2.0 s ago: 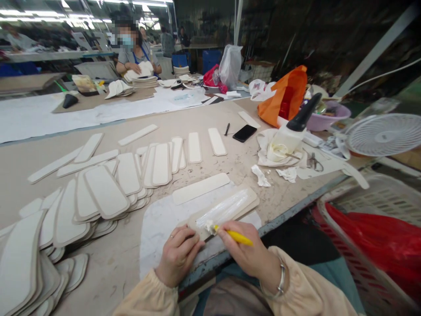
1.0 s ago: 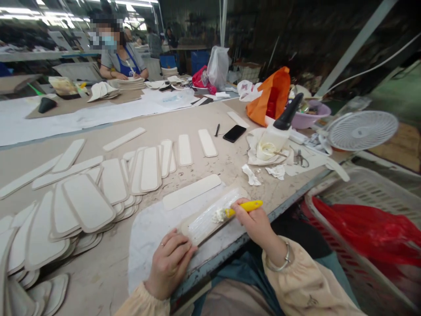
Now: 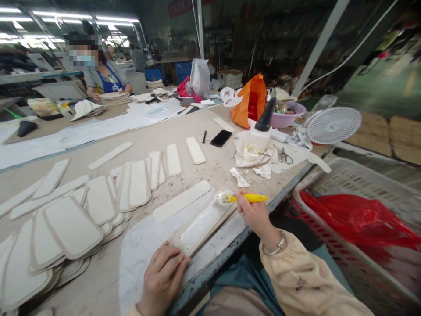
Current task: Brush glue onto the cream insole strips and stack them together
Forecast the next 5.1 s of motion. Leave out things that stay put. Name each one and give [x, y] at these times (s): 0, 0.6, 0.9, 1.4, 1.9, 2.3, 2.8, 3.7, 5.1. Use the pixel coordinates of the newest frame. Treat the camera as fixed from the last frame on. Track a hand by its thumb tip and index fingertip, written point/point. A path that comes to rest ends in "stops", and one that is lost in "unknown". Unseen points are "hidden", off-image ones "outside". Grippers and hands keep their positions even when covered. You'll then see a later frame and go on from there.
yellow glue brush: [241, 198] [217, 220] [205, 229] [281, 185] [274, 192] [244, 192] [267, 190] [255, 192] [240, 197]
cream insole strip: [182, 201] [182, 201] [182, 201] [182, 201] [188, 196] [185, 197] [185, 197] [197, 202] [209, 215]
left hand: [184, 258]/[187, 257] [184, 260]/[188, 259] [184, 260]/[188, 260] [171, 245]/[173, 240] [168, 209]/[165, 200] [190, 246]/[177, 223] [180, 232]/[172, 214] [174, 220]/[169, 225] [180, 261]/[183, 249]
right hand: [239, 194]/[237, 200] [211, 218]/[213, 229] [203, 224]/[203, 234] [273, 180]/[266, 177] [269, 189]/[257, 191] [248, 184]/[239, 193] [264, 188]/[257, 194] [243, 198]/[245, 195] [225, 203]/[234, 202]

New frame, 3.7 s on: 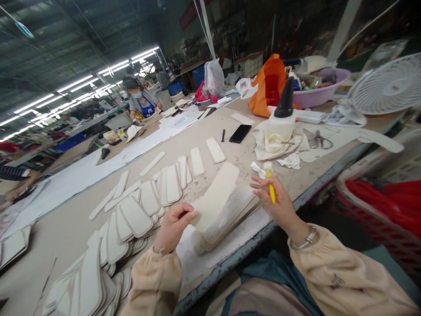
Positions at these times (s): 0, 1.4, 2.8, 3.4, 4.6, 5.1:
yellow glue brush: [270, 184] [258, 190] [261, 186] [241, 202] [267, 179] [287, 173]
cream insole strip: [214, 197] [230, 208] [226, 213] [222, 214] [224, 212] [238, 217]
beige rounded backing piece: [228, 218] [228, 218] [227, 214] [223, 216] [226, 213] [240, 219]
left hand: [196, 211]/[193, 215] [207, 246]/[208, 236] [205, 243]/[211, 237] [203, 245]/[210, 240] [201, 231]/[198, 216] [225, 221]/[225, 225]
right hand: [257, 191]/[261, 187] [243, 196]/[252, 195] [251, 191]/[254, 192] [234, 214]/[236, 211] [247, 187]/[258, 184] [263, 182]/[278, 177]

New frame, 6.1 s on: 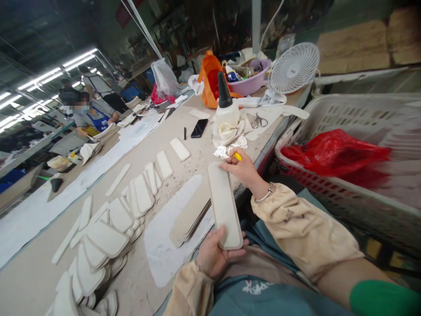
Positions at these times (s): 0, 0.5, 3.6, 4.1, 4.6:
yellow glue brush: [236, 155] [234, 156] outside outside [301, 135]
stack of cream insole strips: hidden hidden outside [401, 125] [266, 150]
left hand: [228, 226]/[237, 226] [235, 234]/[238, 231] unknown
right hand: [219, 166]/[231, 158] [218, 166]/[229, 158] outside unknown

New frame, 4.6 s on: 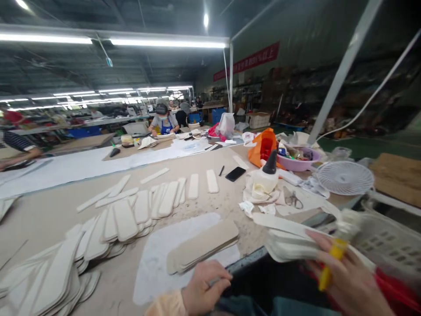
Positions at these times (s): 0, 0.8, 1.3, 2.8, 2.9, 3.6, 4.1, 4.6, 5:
yellow glue brush: [336, 251] [206, 207] [233, 209] [234, 226] [237, 223] [245, 214] [251, 214] [249, 214] [233, 224]
stack of cream insole strips: [296, 239] [194, 208] [202, 208] stops
beige rounded backing piece: [205, 243] [205, 243] [205, 243] [205, 243] [205, 243] [210, 241] [200, 217] [190, 222] [207, 230]
left hand: [226, 281]/[231, 281] [155, 250]/[159, 250] [173, 215]/[177, 211] [187, 264]/[185, 243] [186, 263]/[184, 245] [186, 263]/[191, 251] [184, 213]/[185, 217] [177, 215]/[177, 222] [196, 213]/[198, 219]
right hand: [296, 248]/[294, 248] [204, 216]/[202, 213] [222, 216]/[226, 218] [230, 223]/[228, 223] [233, 221]/[231, 220] [241, 215]/[239, 209] [245, 214]/[244, 208] [240, 218]/[241, 213] [226, 232]/[227, 232]

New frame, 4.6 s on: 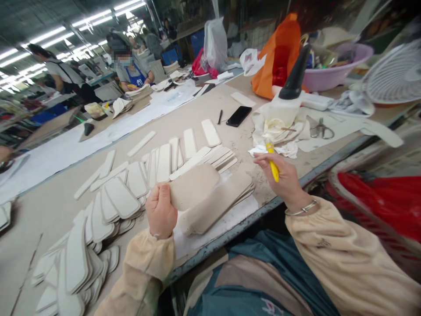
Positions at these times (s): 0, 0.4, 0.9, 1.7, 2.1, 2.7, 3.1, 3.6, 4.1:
yellow glue brush: [272, 159] [249, 176] [299, 152] [306, 149] [306, 149] [308, 149] stops
beige rounded backing piece: [192, 186] [215, 190] [241, 175] [248, 160] [248, 161] [248, 162] [250, 162] stops
beige rounded backing piece: [222, 200] [222, 200] [222, 200] [222, 200] [222, 200] [214, 189] [201, 181] stops
left hand: [168, 184]/[173, 191] [193, 177]/[199, 183] [215, 224]/[214, 201] [211, 221]/[212, 203] [214, 224]/[210, 201] [201, 200]/[202, 198] [191, 186]/[190, 189] [192, 186]/[191, 182] [194, 188]/[194, 181]
right hand: [258, 167]/[258, 161] [240, 188]/[242, 188] [281, 159]/[282, 160] [288, 153]/[291, 151] [288, 154]/[292, 152] [290, 154]/[293, 152] [289, 154]/[292, 152] [292, 152]/[295, 148] [293, 152]/[295, 147]

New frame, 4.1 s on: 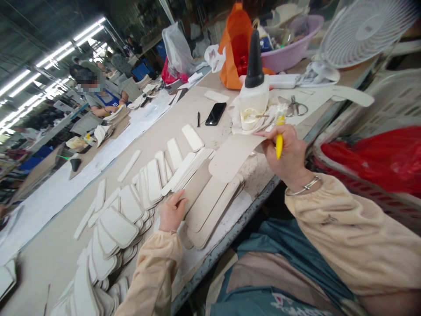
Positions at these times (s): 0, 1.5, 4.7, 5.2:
yellow glue brush: [280, 134] [280, 133] [255, 110] [251, 157]
beige rounded backing piece: [235, 156] [235, 157] [198, 208] [198, 208]
beige rounded backing piece: [197, 186] [204, 199] hidden hidden
left hand: [185, 199]/[184, 191] [189, 208]/[188, 215] unknown
right hand: [265, 141]/[265, 135] [267, 142]/[266, 137] [246, 110]/[250, 117] [267, 143]/[255, 153]

